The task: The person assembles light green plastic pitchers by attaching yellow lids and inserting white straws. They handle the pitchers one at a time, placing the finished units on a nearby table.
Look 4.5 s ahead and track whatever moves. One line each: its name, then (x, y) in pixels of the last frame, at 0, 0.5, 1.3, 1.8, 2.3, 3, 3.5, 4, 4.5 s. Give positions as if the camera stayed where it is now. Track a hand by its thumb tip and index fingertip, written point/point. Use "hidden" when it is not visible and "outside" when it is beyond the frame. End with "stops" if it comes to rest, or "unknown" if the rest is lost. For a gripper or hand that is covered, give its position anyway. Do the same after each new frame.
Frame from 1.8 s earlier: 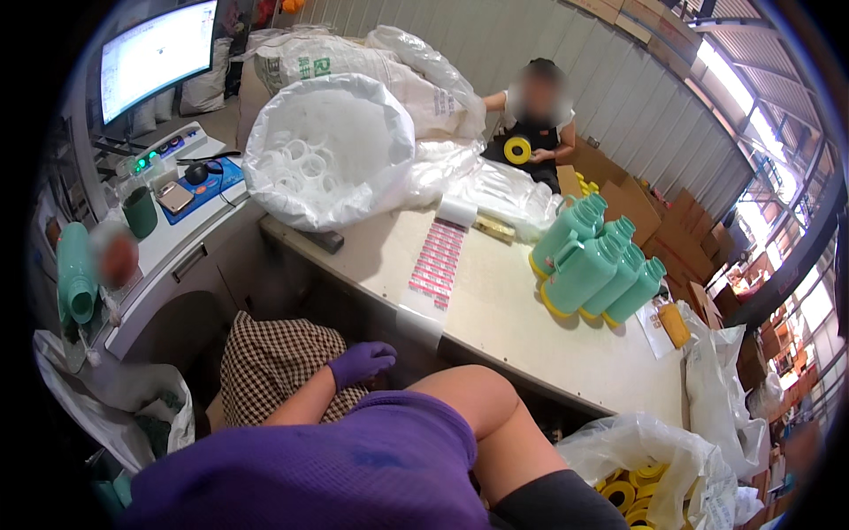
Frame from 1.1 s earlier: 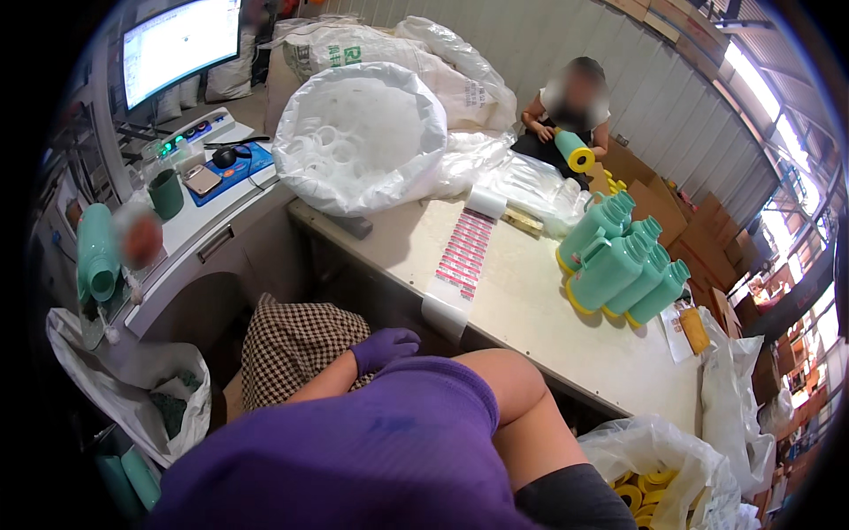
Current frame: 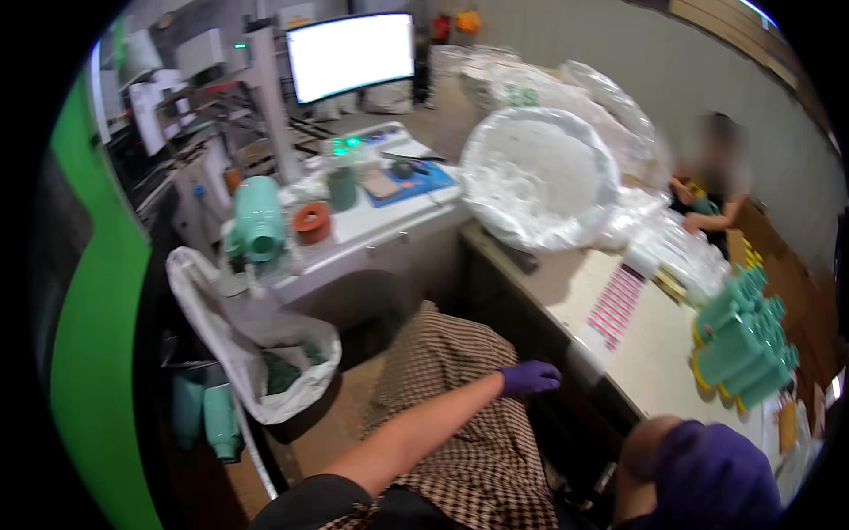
light green pitcher: (222, 421) (222, 421) (222, 421) (215, 387) (393, 371) (410, 379) (397, 370) (390, 371) (374, 379)
green plastic scrap piece: hidden hidden hidden hidden (391, 385) hidden hidden hidden (551, 394)
left hand: (567, 389)/(567, 387) (478, 393)/(487, 377) (231, 444)/(237, 451) (217, 411)/(201, 414) (388, 412)/(386, 385) (403, 429)/(434, 385) (419, 428)/(434, 397) (438, 409)/(432, 369) (381, 398)/(365, 389)

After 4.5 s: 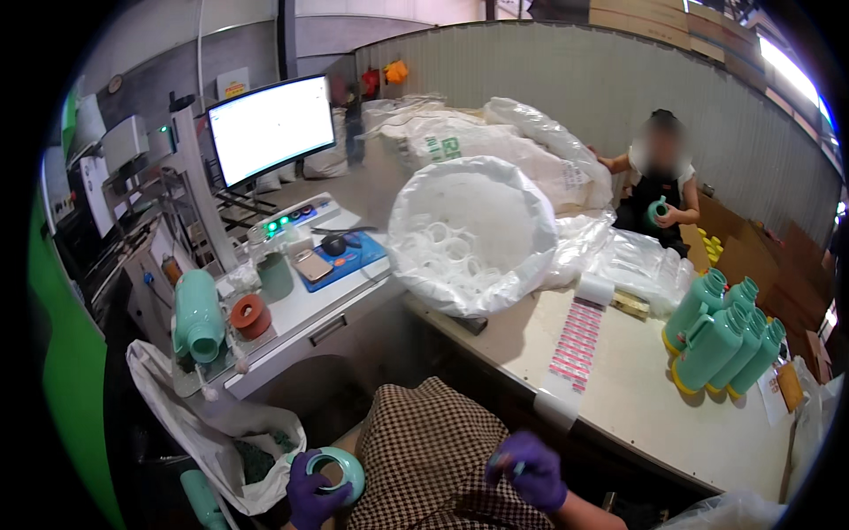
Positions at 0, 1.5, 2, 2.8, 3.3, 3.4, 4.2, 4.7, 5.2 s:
light green pitcher: (330, 476) (329, 473) (337, 462) (346, 461) (408, 450) (421, 449) (427, 449) (414, 438) (221, 483)
small red and white sticker: hidden hidden hidden hidden hidden (586, 385) (443, 417) (415, 398) hidden
white plastic ring: hidden (422, 295) (336, 466) hidden hidden hidden hidden hidden hidden
left hand: (349, 486)/(331, 480) (350, 489)/(304, 446) (366, 486)/(311, 435) (369, 470)/(348, 442) (425, 527)/outside (433, 528)/outside (443, 518)/(480, 525) (427, 516)/(443, 508) outside
right hand: (501, 477)/(491, 465) (432, 315)/(426, 307) (346, 484)/(336, 475) (366, 495)/(357, 485) (585, 393)/(592, 380) (584, 393)/(590, 384) (453, 407)/(456, 409) (466, 373)/(476, 352) (245, 364)/(228, 346)

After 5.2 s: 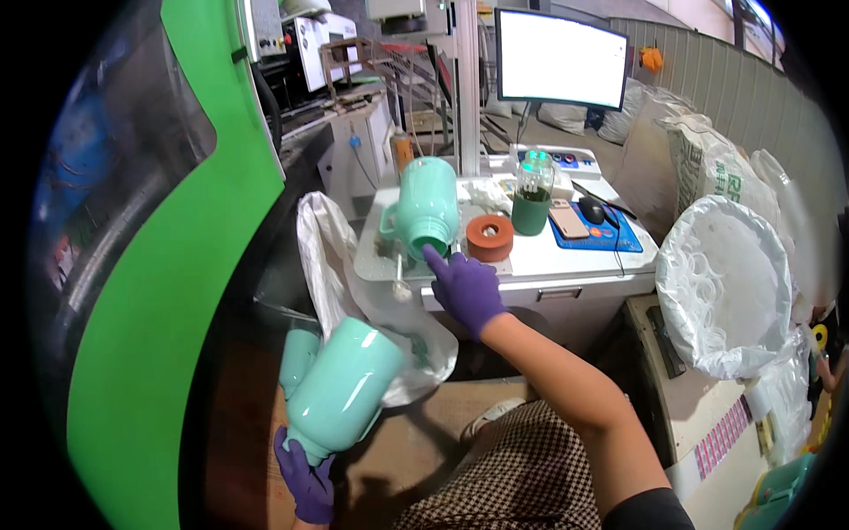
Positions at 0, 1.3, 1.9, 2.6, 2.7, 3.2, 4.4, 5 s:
light green pitcher: (427, 207) (580, 525) outside (600, 502) (593, 494) (555, 398) (581, 427) (564, 432)
light green pitcher: (342, 390) (425, 202) (424, 210) stops
left hand: (323, 453)/(293, 432) (445, 253)/(435, 223) (486, 373)/(471, 307) (594, 450)/(614, 405) (590, 443)/(613, 397) (515, 347)/(525, 333) (515, 402)/(526, 384) (471, 392)/(495, 392)
right hand: (445, 283)/(435, 257) outside/(631, 520) outside/(577, 515) unknown

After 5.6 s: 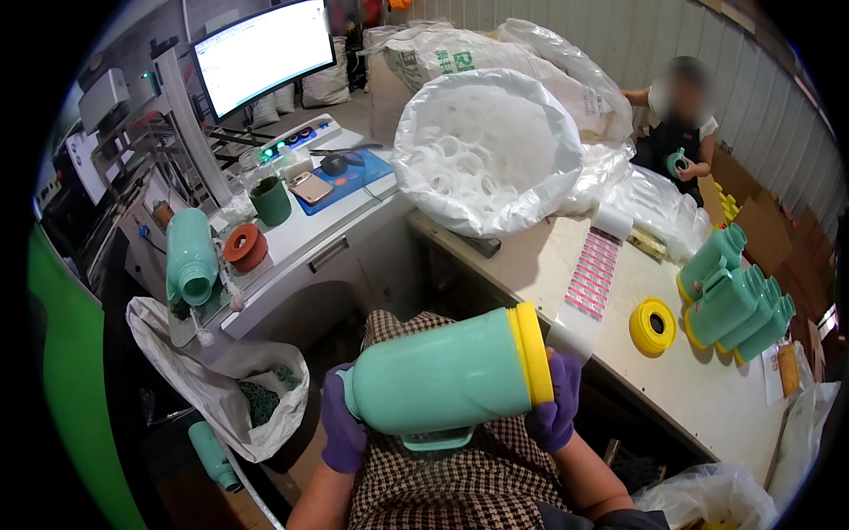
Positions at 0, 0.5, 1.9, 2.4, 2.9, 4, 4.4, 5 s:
light green pitcher: (438, 376) (417, 398) hidden hidden (730, 347) stops
light green pitcher: (214, 454) (214, 454) (214, 454) (214, 454) (206, 449) (203, 456) (331, 421) (325, 408)
light green pitcher: hidden hidden (240, 520) (210, 522) (209, 486) stops
yellow round lid: (532, 354) (511, 399) hidden hidden (696, 367) stops
green plastic scrap piece: hidden hidden hidden hidden hidden (220, 453) (363, 428) (390, 435)
left hand: (336, 382)/(358, 370) (318, 380)/(338, 374) (303, 459)/(298, 452) (224, 487)/(212, 489) (215, 470)/(221, 468) (217, 466)/(218, 461) (342, 452)/(349, 420) (404, 438)/(395, 408)
right hand: (546, 400)/(548, 345) (542, 396)/(539, 372) unknown

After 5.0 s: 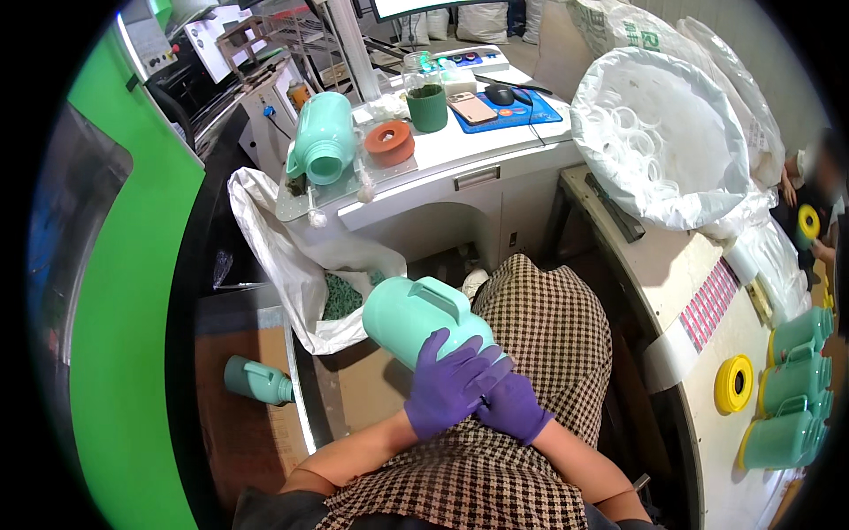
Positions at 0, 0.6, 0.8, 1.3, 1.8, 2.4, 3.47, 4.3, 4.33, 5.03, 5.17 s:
light green pitcher: (424, 327) (431, 318) (426, 331) (400, 363) (421, 345) (419, 337) (421, 331) (520, 341) (528, 351) (540, 355) (539, 355)
small red and white sticker: hidden hidden hidden hidden hidden hidden hidden hidden hidden (611, 333) (578, 329)
white plastic ring: hidden hidden hidden hidden (661, 185) (567, 265) hidden hidden hidden hidden hidden
green plastic scrap piece: (478, 378) (498, 393) (569, 430) hidden hidden hidden hidden hidden hidden hidden hidden
left hand: (488, 386)/(497, 353) (494, 386)/(507, 352) (443, 348)/(431, 321) (435, 401)/(419, 390) (455, 384)/(439, 373) (444, 365)/(418, 319) (473, 383)/(481, 340) (467, 398)/(493, 397) (474, 406)/(497, 406) (489, 407)/(522, 428) (488, 424)/(515, 433)
right hand: (483, 401)/(479, 383) (498, 376)/(493, 375) (571, 418)/(564, 412) (413, 330)/(396, 279) (660, 193)/(659, 178) (565, 280)/(578, 285) (477, 378)/(469, 364) (663, 340)/(674, 333) (675, 335)/(685, 327) (627, 333)/(627, 334) (596, 325)/(596, 327)

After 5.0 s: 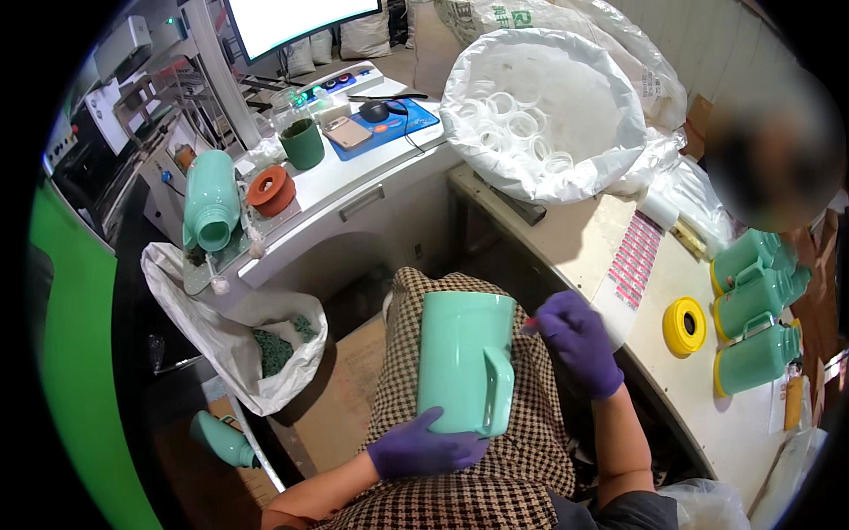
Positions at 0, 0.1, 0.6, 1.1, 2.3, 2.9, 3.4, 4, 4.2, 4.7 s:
light green pitcher: (211, 200) (211, 200) (211, 200) (207, 191) (410, 467) (410, 396) (383, 347) (454, 375) (455, 379) (454, 371)
light green pitcher: (466, 364) (465, 364) (374, 358) (172, 391) (207, 200) stops
yellow round lid: (685, 326) (685, 326) (685, 326) (685, 326) (685, 326) (685, 326) (685, 326) (689, 345) (675, 332) (553, 347)
small red and white sticker: hidden hidden hidden hidden hidden hidden (391, 387) (487, 419) (503, 425) (501, 409)
small red and white sticker: (531, 325) (493, 332) (371, 289) hidden hidden hidden hidden hidden hidden hidden
left hand: (436, 426)/(476, 436) (442, 441)/(471, 443) (376, 444)/(352, 418) (218, 452)/(190, 446) (445, 458)/(448, 347) (329, 377)/(325, 330) (283, 359)/(291, 334) (347, 369)/(355, 345) (356, 373)/(369, 354) (357, 370)/(362, 347)
right hand: (547, 320)/(548, 321) (509, 324)/(511, 324) (477, 265)/(491, 241) (248, 238)/(243, 225) (481, 457)/(487, 409) outside (659, 338)/(681, 313) (663, 337)/(685, 319) (667, 335)/(684, 317) (558, 394)/(569, 329)

